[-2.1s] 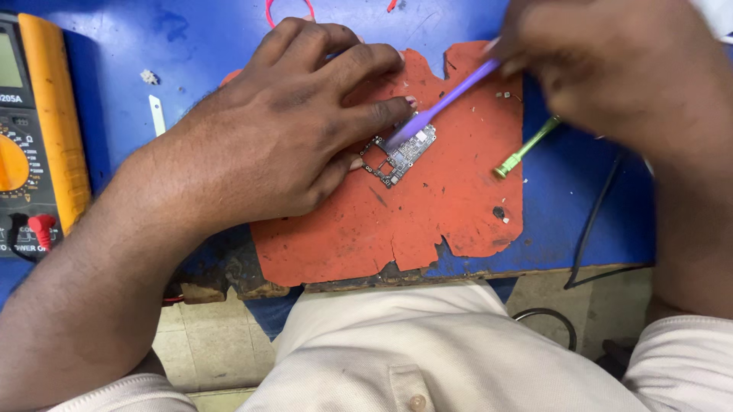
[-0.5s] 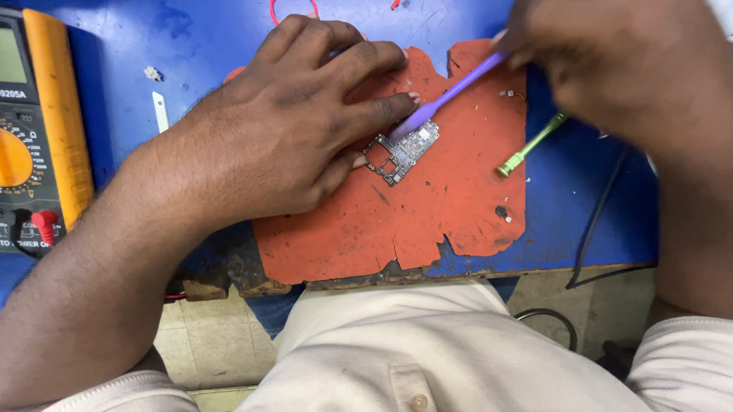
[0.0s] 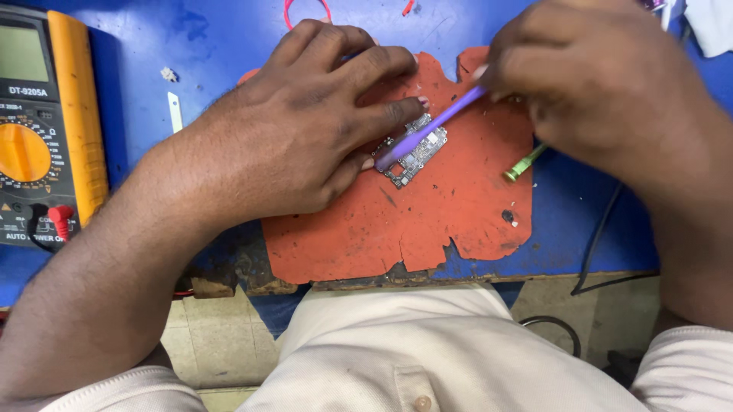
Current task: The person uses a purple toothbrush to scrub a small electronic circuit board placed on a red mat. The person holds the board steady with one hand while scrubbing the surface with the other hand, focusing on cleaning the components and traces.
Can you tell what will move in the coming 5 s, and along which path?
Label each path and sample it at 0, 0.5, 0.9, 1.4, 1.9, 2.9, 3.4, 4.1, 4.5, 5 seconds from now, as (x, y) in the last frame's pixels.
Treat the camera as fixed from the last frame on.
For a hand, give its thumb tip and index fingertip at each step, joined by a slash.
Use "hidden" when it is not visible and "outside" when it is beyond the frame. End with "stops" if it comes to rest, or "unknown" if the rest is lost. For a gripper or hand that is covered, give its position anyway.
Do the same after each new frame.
purple toothbrush: (459, 104) (492, 84) (481, 101) (460, 126) (488, 79) (489, 80) (453, 114) (459, 108) (483, 83) (455, 106)
right hand: (523, 81)/(508, 90) (538, 69)/(507, 75) (540, 55)/(512, 70) (533, 105)/(509, 101) (518, 72)/(506, 83) (518, 75)/(508, 85) (523, 89)/(506, 98) (519, 77)/(504, 83) (544, 43)/(521, 57) (508, 81)/(504, 94)

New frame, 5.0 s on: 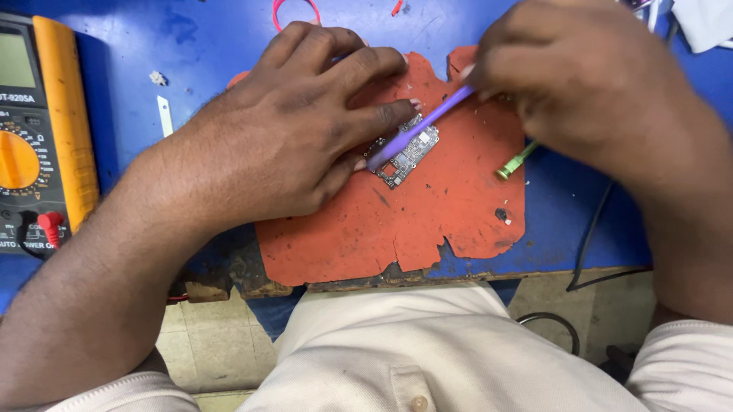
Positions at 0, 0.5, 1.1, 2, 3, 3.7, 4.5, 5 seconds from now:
purple toothbrush: (449, 104) (485, 77) (464, 97) (455, 107) (463, 121) (450, 133) (326, 107) (348, 120)
left hand: (349, 160)/(404, 113) (351, 169)/(407, 114) (354, 165)/(403, 113) (351, 163)/(408, 111) (360, 171)/(403, 119) (354, 174)/(403, 105) (312, 102)/(314, 75) (325, 108)/(331, 97)
right hand: (501, 79)/(498, 91) (533, 66)/(508, 74) (537, 66)/(506, 69) (537, 87)/(514, 94) (546, 82)/(523, 89) (513, 101)/(490, 98) unknown

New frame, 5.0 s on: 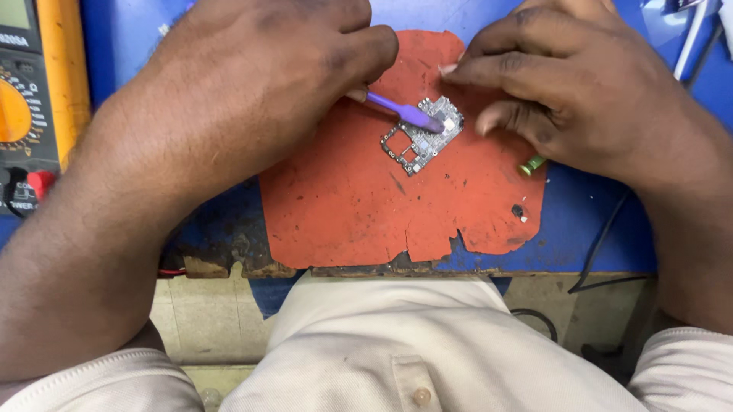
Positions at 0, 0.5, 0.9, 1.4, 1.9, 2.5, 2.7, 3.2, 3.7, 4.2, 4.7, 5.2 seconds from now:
purple toothbrush: (371, 97) (392, 122) (379, 106) (380, 99) (397, 125) (392, 117) (412, 127) (410, 117) (399, 95) (372, 98) (375, 104) (380, 110)
left hand: (348, 82)/(355, 71) (356, 124)/(369, 107) (346, 124)/(353, 103) (346, 107)/(357, 101) (366, 128)/(376, 120) (360, 121)/(371, 105) (361, 115)/(376, 103) (367, 115)/(372, 106) (364, 99)/(377, 91) (335, 111)/(350, 102) (348, 116)/(363, 104) (345, 115)/(369, 104)
right hand: (477, 124)/(460, 80) (468, 141)/(450, 96) (478, 131)/(450, 98) (493, 105)/(456, 95) (488, 107)/(457, 96) (480, 128)/(452, 99) (480, 126)/(452, 95) (478, 128)/(449, 98) (480, 127)/(452, 98) (484, 125)/(454, 96) (480, 127)/(454, 97) (476, 127)/(452, 96)

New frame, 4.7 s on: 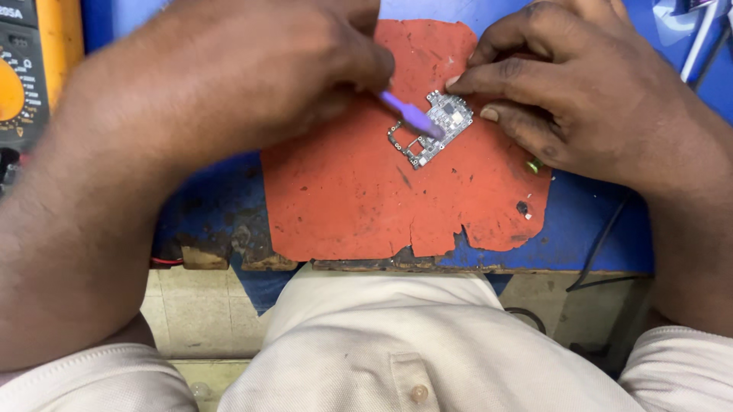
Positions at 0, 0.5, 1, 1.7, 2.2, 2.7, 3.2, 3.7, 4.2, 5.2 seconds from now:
purple toothbrush: (387, 97) (391, 103) (396, 103) (414, 93) (400, 82) (415, 93) (424, 106) (415, 110) (394, 90) (386, 100)
left hand: (358, 109)/(373, 97) (356, 107)/(379, 97) (358, 103)/(380, 93) (379, 93)/(389, 84) (362, 82)/(387, 74) (373, 93)/(401, 87) (384, 102)/(405, 87) (354, 93)/(381, 89) (345, 89)/(378, 77) (351, 92)/(376, 90)

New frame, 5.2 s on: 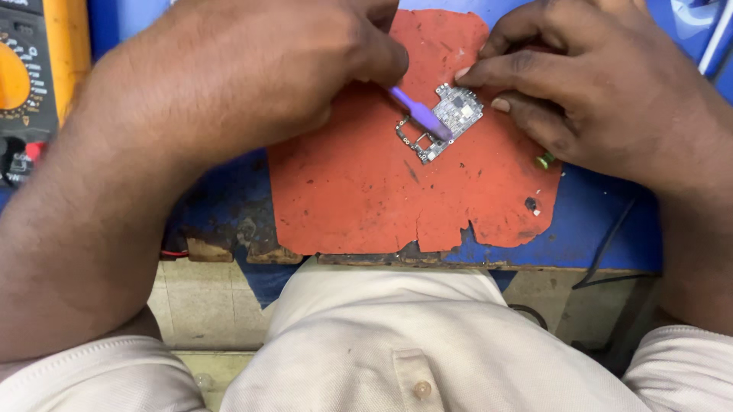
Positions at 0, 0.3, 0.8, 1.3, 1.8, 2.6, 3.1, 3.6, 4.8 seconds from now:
purple toothbrush: (396, 93) (394, 90) (401, 95) (417, 115) (416, 106) (421, 88) (415, 70) (415, 63) (439, 119)
left hand: (361, 84)/(386, 83) (345, 89)/(372, 81) (344, 94)/(381, 84) (371, 101)/(392, 95) (370, 93)/(396, 83) (388, 68)/(402, 63) (378, 69)/(392, 61) (376, 65)/(403, 61) (398, 102)/(412, 100)

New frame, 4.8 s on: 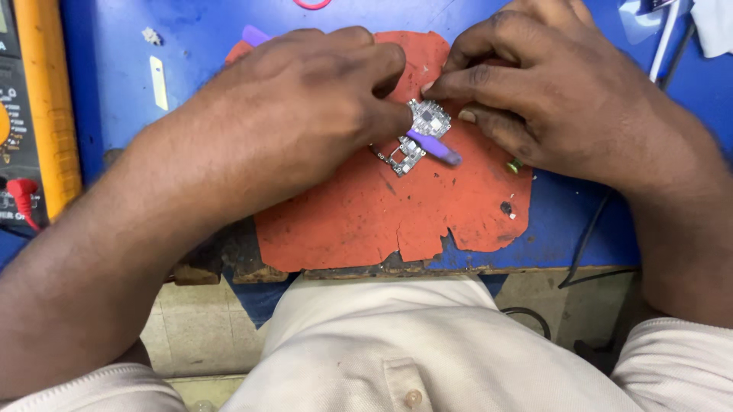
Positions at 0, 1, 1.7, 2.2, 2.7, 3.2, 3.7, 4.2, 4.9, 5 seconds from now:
purple toothbrush: (410, 134) (370, 106) (373, 127) hidden hidden hidden hidden (379, 113) (367, 103) (381, 125)
left hand: (369, 120)/(383, 116) (331, 108)/(350, 98) (344, 126)/(367, 114) (175, 109)/(197, 87) (99, 102)/(121, 78) (105, 93)/(124, 75) (151, 87)/(169, 68) (345, 110)/(351, 102) (331, 105)/(358, 97) (327, 109)/(361, 102)
right hand: (474, 121)/(439, 96) (470, 126)/(443, 100) (468, 124)/(441, 96) (464, 116)/(435, 92) (461, 113)/(434, 86) (463, 115)/(434, 88) (463, 119)/(436, 92) stops

